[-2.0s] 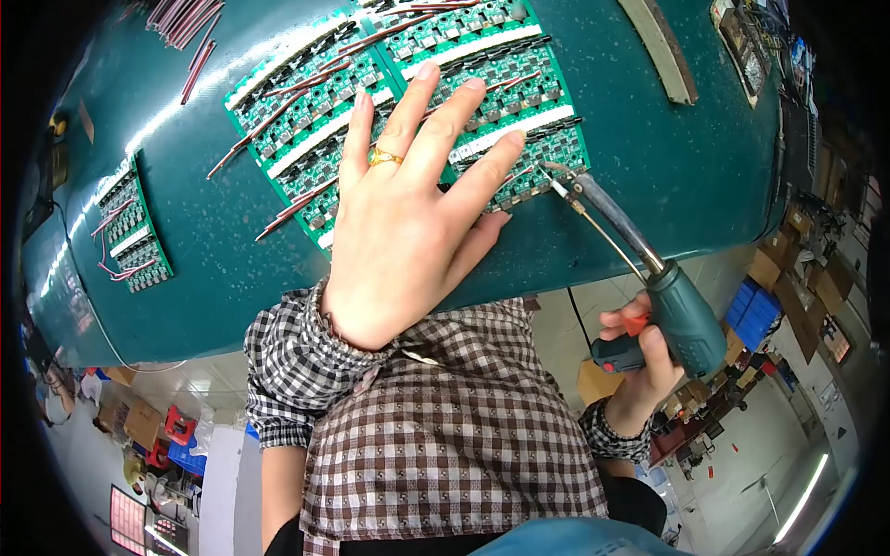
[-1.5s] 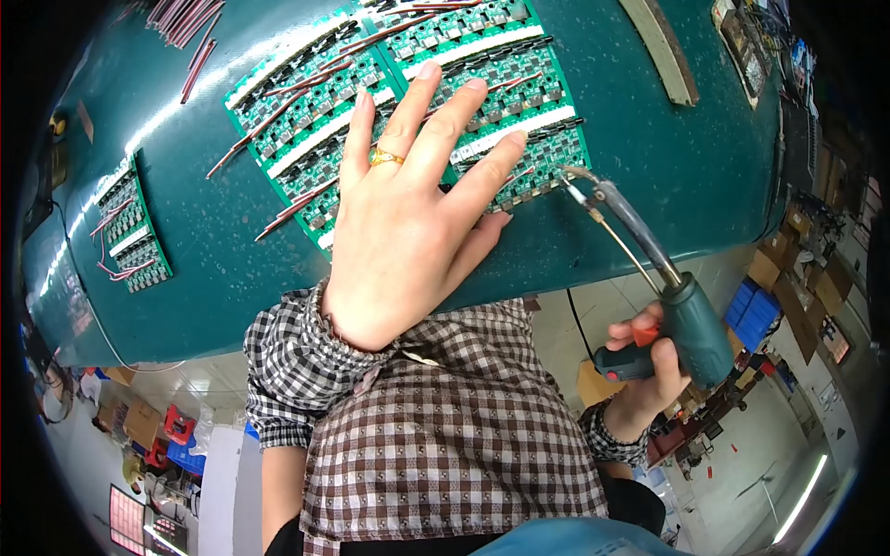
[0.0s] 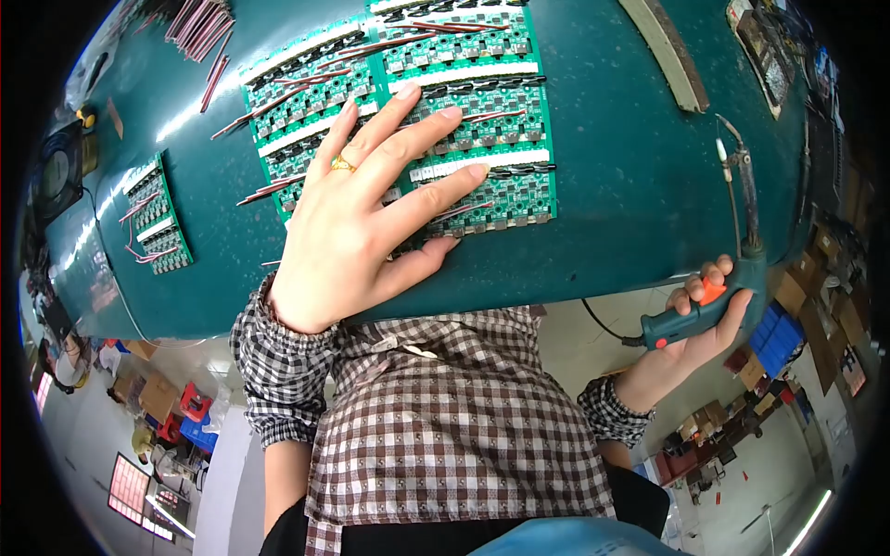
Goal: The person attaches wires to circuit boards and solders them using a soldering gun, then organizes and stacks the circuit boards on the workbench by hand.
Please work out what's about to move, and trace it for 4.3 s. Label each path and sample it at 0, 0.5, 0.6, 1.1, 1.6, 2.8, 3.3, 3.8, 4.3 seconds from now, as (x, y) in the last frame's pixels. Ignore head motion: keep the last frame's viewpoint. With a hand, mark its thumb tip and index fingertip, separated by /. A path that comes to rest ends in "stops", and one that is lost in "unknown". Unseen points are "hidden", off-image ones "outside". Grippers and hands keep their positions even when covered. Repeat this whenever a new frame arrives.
green soldering gun: (745, 285) (839, 226) (842, 277) (774, 312) (705, 298) (690, 273) (691, 273) (679, 335) (647, 358)
thin red and white wire: (459, 211) hidden hidden hidden (444, 240) (467, 220) (469, 221) (457, 226) (452, 228)
left hand: (427, 239)/(479, 175) (437, 259)/(485, 194) (439, 259)/(485, 197) (442, 272)/(477, 207) (453, 254)/(457, 222) (440, 255)/(491, 222) (457, 256)/(486, 226) (446, 242)/(482, 220) (449, 241)/(475, 217)
right hand: (749, 293)/(726, 262) (835, 231)/(834, 216) (825, 209)/(826, 201) (763, 321)/(754, 282) (712, 321)/(670, 296) (695, 294)/(656, 262) (694, 295)/(657, 263) (661, 363)/(647, 311) (609, 382)/(610, 340)

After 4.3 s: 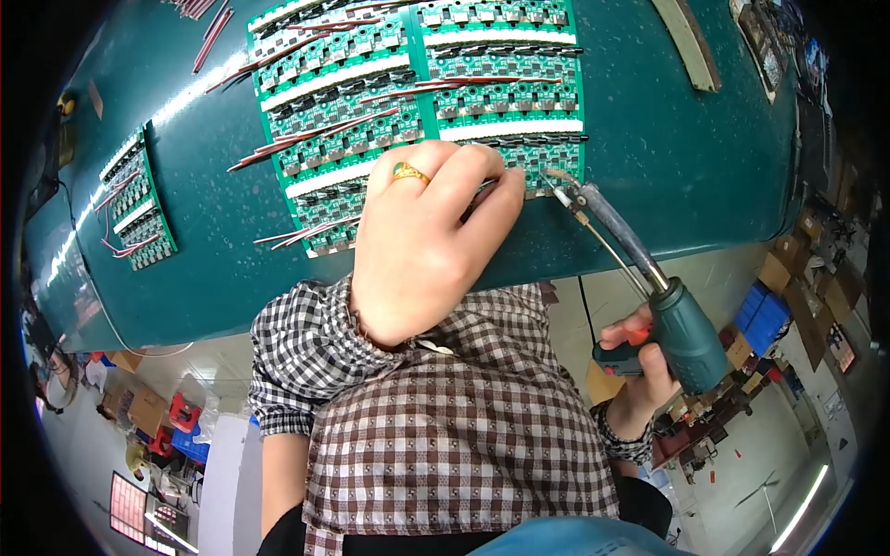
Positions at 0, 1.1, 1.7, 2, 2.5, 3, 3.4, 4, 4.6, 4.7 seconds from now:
green soldering gun: (680, 322) (678, 318) (698, 310) (700, 288) (701, 279) (704, 280) (706, 280) (702, 286) (709, 255) (712, 251)
thin red and white wire: (485, 186) (487, 184) (504, 176) (513, 172) (484, 180) (492, 178) (476, 185) (516, 172) hidden hidden
left hand: (480, 203)/(514, 173) (488, 215)/(510, 177) (470, 198)/(502, 173) (468, 190)/(496, 173) (469, 201)/(518, 178) (464, 200)/(524, 180) (472, 204)/(504, 181) (481, 189)/(494, 168) (497, 188)/(530, 170) (498, 189)/(528, 171)
right hand: (647, 350)/(639, 308) (645, 347)/(636, 307) (675, 337)/(658, 292) (688, 316)/(665, 272) (688, 307)/(664, 267) (690, 308)/(666, 267) (690, 311)/(667, 269) (690, 312)/(666, 271) (720, 267)/(686, 253) (720, 266)/(687, 253)

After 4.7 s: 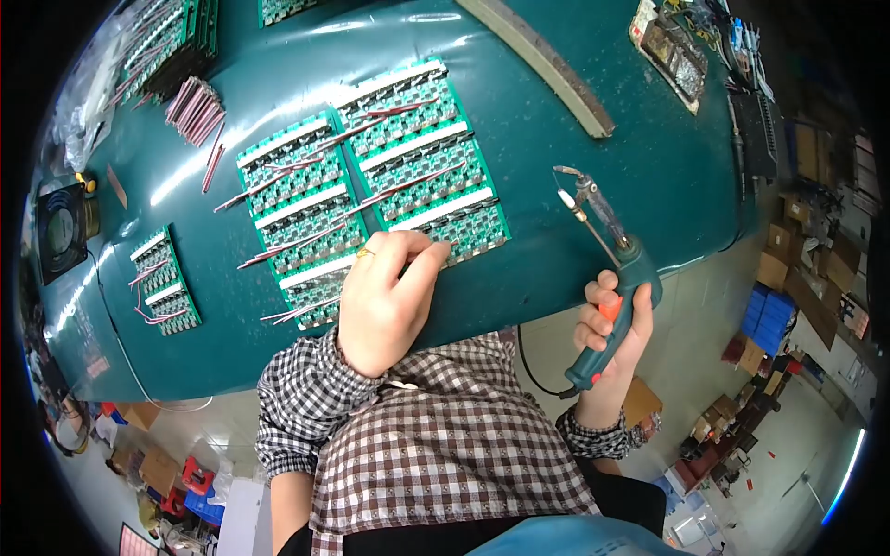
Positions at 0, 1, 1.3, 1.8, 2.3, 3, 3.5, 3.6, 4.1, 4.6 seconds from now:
green soldering gun: (637, 272) (686, 295) (762, 206) (790, 239) (730, 268) (706, 321) (621, 361) (614, 364) (595, 368) (592, 367)
thin red and white wire: hidden (432, 257) (454, 248) (451, 247) hidden hidden hidden hidden hidden hidden
left hand: (429, 262)/(443, 247) (424, 262)/(419, 235) (436, 262)/(434, 254) (432, 257)/(433, 248) (431, 257)/(439, 247) (435, 247)/(436, 244) (439, 240)/(438, 240) stops
right hand: (650, 283)/(611, 280) (680, 311)/(657, 280) (739, 201)/(742, 197) (771, 231)/(772, 220) (736, 282)/(709, 265) (693, 335)/(669, 306) (581, 379)/(591, 343) (564, 379)/(581, 346) (540, 378)/(568, 347) (538, 376)/(564, 349)

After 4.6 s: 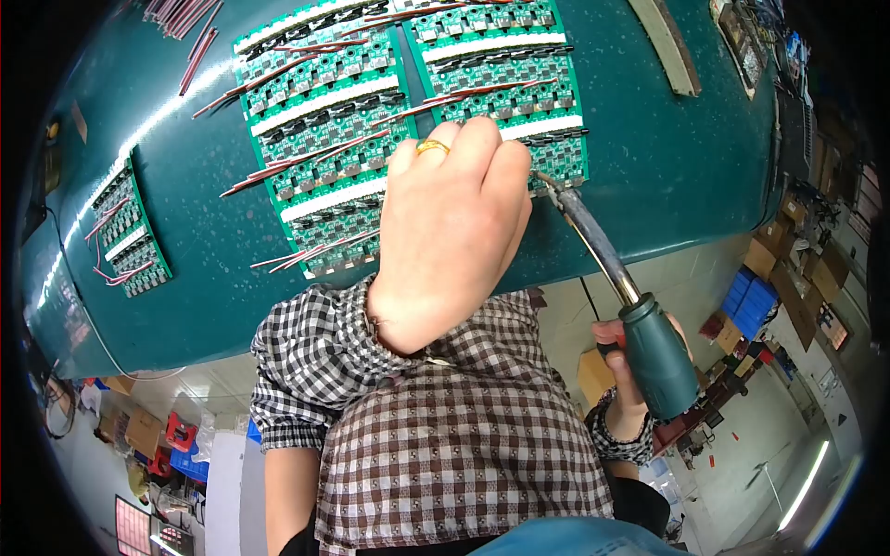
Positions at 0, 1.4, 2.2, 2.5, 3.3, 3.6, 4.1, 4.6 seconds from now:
green soldering gun: (652, 345) (697, 293) (686, 248) (710, 238) (727, 268) (697, 270) (692, 279) (688, 280)
right hand: (596, 350)/(619, 320) (698, 327)/(659, 285) (701, 259)/(662, 256) (727, 250)/(697, 249) (731, 296)/(698, 250) (706, 297)/(662, 272) (689, 308)/(653, 276) (681, 309)/(648, 278)

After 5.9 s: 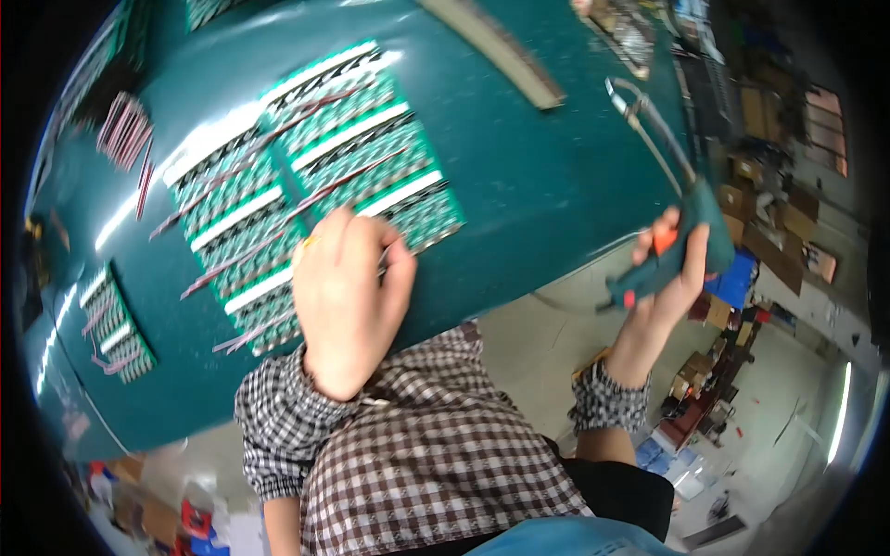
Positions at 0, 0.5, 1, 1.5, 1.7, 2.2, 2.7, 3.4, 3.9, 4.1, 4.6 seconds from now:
green soldering gun: (704, 220) (715, 140) (722, 149) (665, 256) (649, 259) (713, 135) (758, 173) (631, 268) (602, 320) (591, 330) (582, 339)
right hand: (701, 227)/(667, 213) (703, 132)/(687, 135) (715, 154)/(705, 150) (674, 271)/(632, 262) (662, 275)/(620, 271) (689, 130)/(689, 128) (725, 159)/(727, 154) (647, 279)/(602, 286) (579, 355)/(567, 316) (559, 366)/(556, 330) (532, 375)/(550, 325)

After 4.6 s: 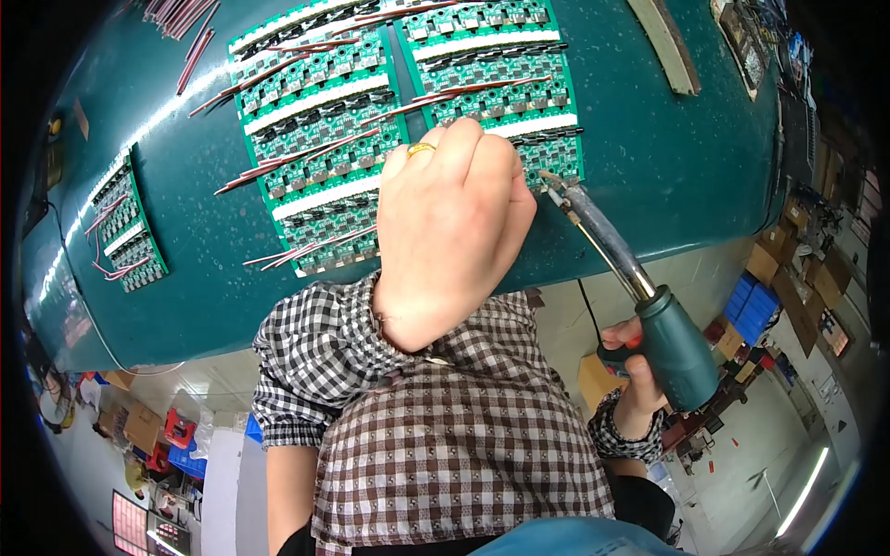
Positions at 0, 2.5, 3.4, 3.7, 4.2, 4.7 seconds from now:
green soldering gun: (670, 336) (677, 315) (686, 322) (683, 313) (680, 309) (676, 309)
right hand: (618, 362)/(637, 312) (648, 344)/(639, 303) (659, 349)/(643, 312) (662, 341)/(648, 290) (658, 339)/(645, 286) (649, 341)/(636, 299)

